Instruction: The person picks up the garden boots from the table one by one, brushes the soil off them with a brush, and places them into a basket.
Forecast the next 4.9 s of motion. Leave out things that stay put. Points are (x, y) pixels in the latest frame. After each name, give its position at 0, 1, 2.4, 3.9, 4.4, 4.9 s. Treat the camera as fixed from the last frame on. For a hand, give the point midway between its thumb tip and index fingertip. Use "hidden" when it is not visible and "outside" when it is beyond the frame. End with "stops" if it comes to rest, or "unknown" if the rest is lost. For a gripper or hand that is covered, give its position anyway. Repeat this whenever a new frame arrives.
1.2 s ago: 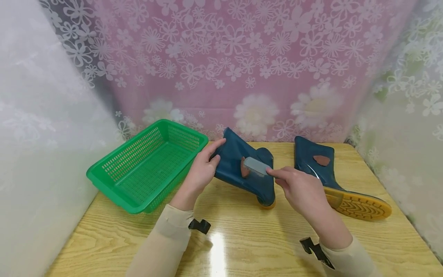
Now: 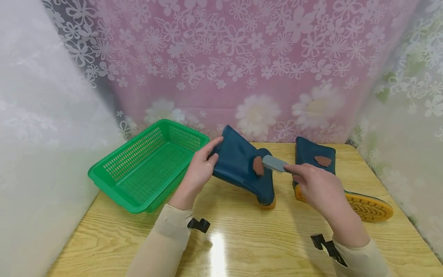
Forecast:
dark blue rubber boot with yellow sole: (244, 167) (245, 167) (245, 166) (258, 179) (260, 179) (263, 182)
grey cleaning brush: (279, 165) (290, 161) (292, 156) (295, 156) (296, 155) (299, 154)
brown soil clump: (258, 165) (287, 175) stops
left hand: (225, 145) (225, 145) (230, 146) (248, 189) (252, 187) (254, 188)
right hand: (293, 172) (304, 167) (307, 164) (309, 164) stops

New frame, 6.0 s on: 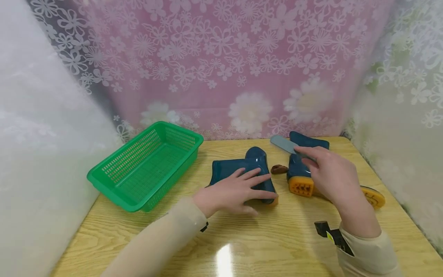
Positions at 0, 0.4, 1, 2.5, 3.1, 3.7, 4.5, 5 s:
dark blue rubber boot with yellow sole: (244, 171) (242, 167) (231, 181) (240, 185) (239, 180) (238, 173) (239, 172) (236, 167)
left hand: (270, 204) (282, 195) (279, 179) (231, 167) (247, 219) (263, 206) (268, 211) (274, 191)

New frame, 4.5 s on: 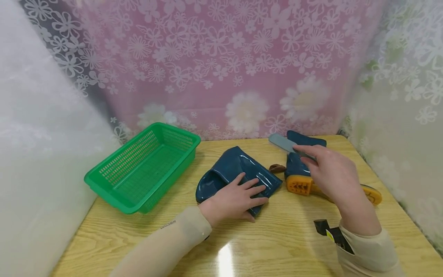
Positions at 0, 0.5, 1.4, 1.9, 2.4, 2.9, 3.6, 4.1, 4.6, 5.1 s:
dark blue rubber boot with yellow sole: (236, 172) (233, 167) (227, 158) (219, 153) (219, 153) (225, 156) (235, 163) (229, 164) stops
grey cleaning brush: (287, 145) (289, 144) (294, 140) (293, 140) (292, 141) (291, 141) (285, 142) (264, 145) (265, 146) (261, 147)
brown soil clump: hidden hidden hidden (225, 141) (224, 139) (234, 140) (238, 144) (229, 146) stops
left hand: (265, 209) (271, 190) (239, 136) (218, 132) (211, 127) (223, 135) (229, 143) (215, 147) (226, 152) (218, 139)
right hand: (300, 154) (303, 151) (309, 148) (307, 149) (305, 150) (303, 150) (299, 151) (278, 153) (280, 153) (275, 154)

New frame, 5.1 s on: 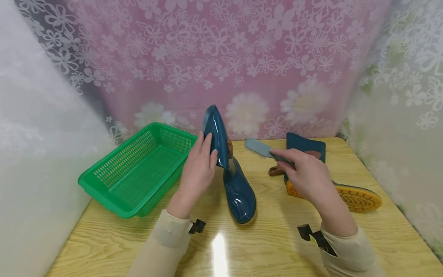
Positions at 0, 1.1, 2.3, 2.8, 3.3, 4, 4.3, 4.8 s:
grey cleaning brush: (264, 150) (268, 148) (273, 143) (257, 150) (254, 149) (264, 152) (264, 143) (258, 152)
brown soil clump: (230, 148) (250, 156) (246, 154) (242, 156) stops
left hand: (219, 141) (240, 143) (230, 140) (226, 138) stops
right hand: (278, 158) (283, 156) (287, 153) (272, 156) (269, 156) (277, 159) (277, 153) (271, 159)

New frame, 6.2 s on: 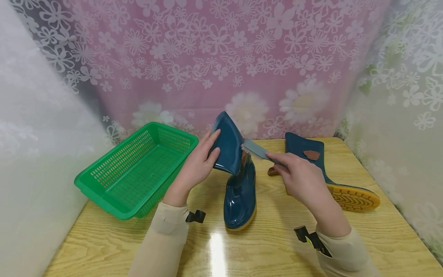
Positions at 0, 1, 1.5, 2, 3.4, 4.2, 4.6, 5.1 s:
grey cleaning brush: (260, 152) (248, 152) (266, 146) (252, 152) (252, 141) (266, 146) (264, 150) (266, 150)
brown soil clump: (245, 157) (237, 154) (243, 143) (264, 184) hidden (304, 225) stops
right hand: (274, 160) (262, 161) (279, 154) (268, 159) (265, 150) (277, 154) stops

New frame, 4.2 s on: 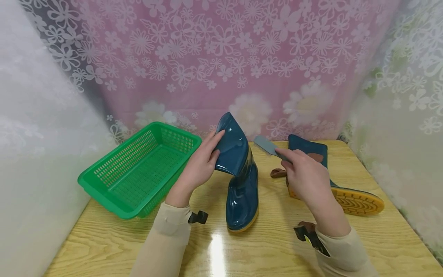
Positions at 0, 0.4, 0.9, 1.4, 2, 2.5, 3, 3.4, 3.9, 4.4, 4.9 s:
dark blue rubber boot with yellow sole: hidden hidden (240, 172) (240, 172) (240, 172) (241, 173) (242, 175) (243, 177) (245, 176) (246, 177) (248, 177)
grey cleaning brush: (270, 148) (268, 152) (270, 152) (269, 154) (279, 153) (284, 151) (285, 150) (285, 152) (284, 153) (290, 160) (289, 166)
right hand: (281, 156) (280, 158) (282, 159) (281, 160) (293, 160) (296, 160) (298, 159) (298, 160) (298, 161) (303, 168) (300, 172)

